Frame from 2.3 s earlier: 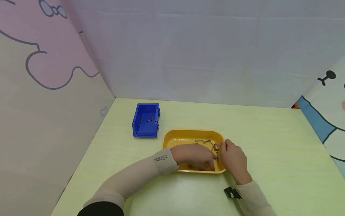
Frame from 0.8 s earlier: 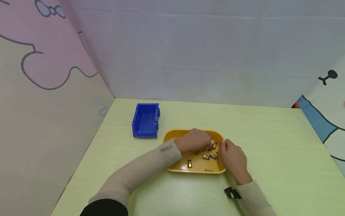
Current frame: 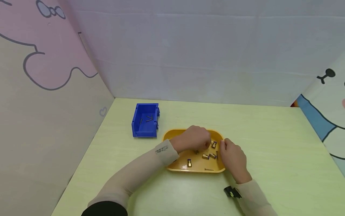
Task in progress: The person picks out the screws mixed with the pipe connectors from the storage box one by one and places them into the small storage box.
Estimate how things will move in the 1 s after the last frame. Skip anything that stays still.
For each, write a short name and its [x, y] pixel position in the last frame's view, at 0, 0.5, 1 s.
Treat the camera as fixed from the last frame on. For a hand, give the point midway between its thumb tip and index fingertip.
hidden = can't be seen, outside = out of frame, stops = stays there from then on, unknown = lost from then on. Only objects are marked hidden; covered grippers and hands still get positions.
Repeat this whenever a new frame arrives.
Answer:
thin metal screw: hidden [202, 127] [178, 108]
left hand: [202, 145] [200, 129] [175, 109]

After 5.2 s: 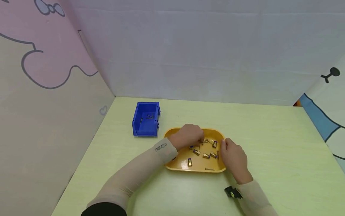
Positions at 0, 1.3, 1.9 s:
left hand: [198, 144] [188, 121] unknown

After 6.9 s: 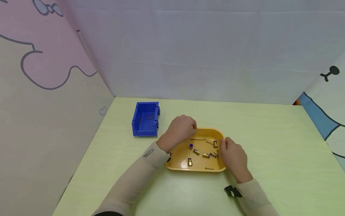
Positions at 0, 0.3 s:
thin metal screw: [198, 128] [191, 121]
left hand: [194, 131] [187, 122]

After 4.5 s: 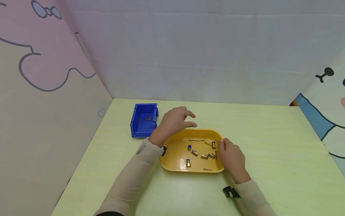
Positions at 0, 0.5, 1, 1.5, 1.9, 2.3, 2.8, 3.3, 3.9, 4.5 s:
thin metal screw: [208, 144] [208, 144] [208, 144] [208, 144] [207, 145] [205, 146] [205, 142] [203, 131] [192, 121] [170, 115]
left hand: [195, 122] [203, 132] [206, 143] [207, 147] [202, 147] [197, 141] [201, 142] [200, 132] [187, 122] [167, 117]

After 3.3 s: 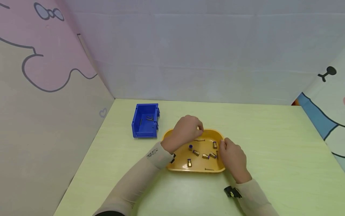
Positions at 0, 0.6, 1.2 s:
thin metal screw: [204, 131] [193, 121] [171, 115]
left hand: [202, 132] [188, 122] [168, 117]

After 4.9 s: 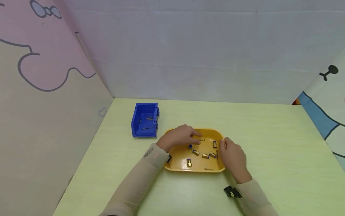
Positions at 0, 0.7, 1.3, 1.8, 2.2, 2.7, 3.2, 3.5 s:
thin metal screw: [202, 140] [202, 141] [203, 144] [205, 142] [205, 132] [196, 126] [184, 115] [171, 110]
left hand: [200, 140] [199, 142] [195, 142] [197, 140] [199, 132] [191, 127] [178, 117] [168, 113]

